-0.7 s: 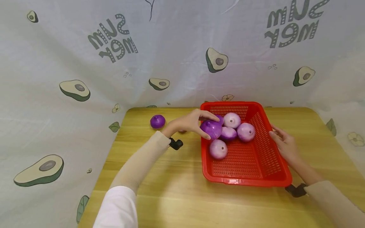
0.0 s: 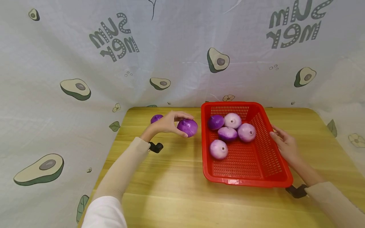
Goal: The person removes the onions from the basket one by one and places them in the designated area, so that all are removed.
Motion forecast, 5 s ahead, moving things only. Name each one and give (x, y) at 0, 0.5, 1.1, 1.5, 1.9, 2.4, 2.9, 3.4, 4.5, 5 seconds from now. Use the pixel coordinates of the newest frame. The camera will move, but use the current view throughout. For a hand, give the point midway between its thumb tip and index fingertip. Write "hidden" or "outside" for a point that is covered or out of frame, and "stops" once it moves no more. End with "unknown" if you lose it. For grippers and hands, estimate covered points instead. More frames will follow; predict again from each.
dark purple onion: (187, 128) (174, 129) (158, 133) (148, 134) (143, 132) (140, 128) (138, 124) (139, 122) stops
left hand: (197, 128) (184, 129) (167, 132) (156, 134) (151, 131) (147, 127) (144, 122) (145, 119) (146, 115) (153, 108)

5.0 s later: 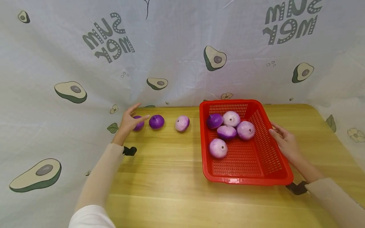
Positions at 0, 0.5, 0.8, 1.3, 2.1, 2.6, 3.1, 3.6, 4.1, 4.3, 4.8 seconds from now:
left hand: (151, 109) (173, 106) (191, 111) (212, 122) (229, 139) (230, 147) (230, 149) (227, 152) (227, 153) (230, 152) (233, 148)

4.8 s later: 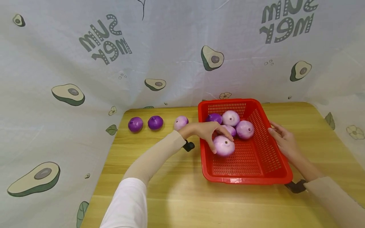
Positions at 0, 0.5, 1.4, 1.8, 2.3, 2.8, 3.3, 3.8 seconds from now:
pale purple onion: (224, 146) (225, 135) (193, 119) (175, 116) (156, 121) (142, 128) (141, 133) (142, 135)
left hand: (232, 148) (233, 137) (201, 119) (182, 116) (163, 120) (150, 127) (148, 132) (149, 134)

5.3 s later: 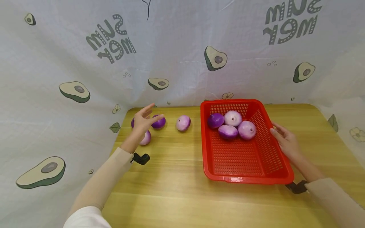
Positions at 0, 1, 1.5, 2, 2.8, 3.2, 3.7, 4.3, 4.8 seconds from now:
left hand: (164, 109) (206, 99) (228, 106) (238, 115) (241, 124) (242, 128) (241, 130) stops

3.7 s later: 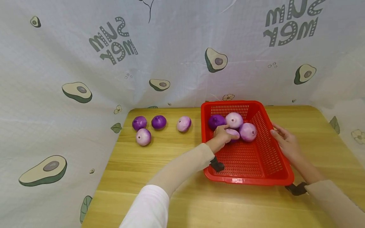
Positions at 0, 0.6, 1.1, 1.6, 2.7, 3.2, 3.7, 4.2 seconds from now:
flat purple and white onion: (231, 136) (231, 136) (233, 135) (237, 132) (209, 119) (188, 119) (173, 125) (169, 130)
left hand: (242, 131) (242, 132) (245, 131) (250, 127) (220, 115) (197, 116) (182, 122) (178, 127)

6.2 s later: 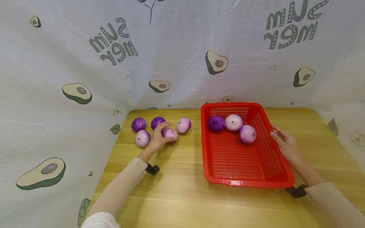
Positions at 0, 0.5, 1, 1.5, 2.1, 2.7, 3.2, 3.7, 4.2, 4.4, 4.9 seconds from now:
pale purple onion: (248, 134) (248, 134) (248, 134) (248, 134) (248, 134) (248, 134) (248, 134) (249, 136) (249, 135) (249, 132) (249, 126)
left hand: (179, 131) (183, 119) (199, 110) (224, 109) (247, 117) (257, 127) (260, 131) (260, 136) (260, 135) (261, 132) (259, 125)

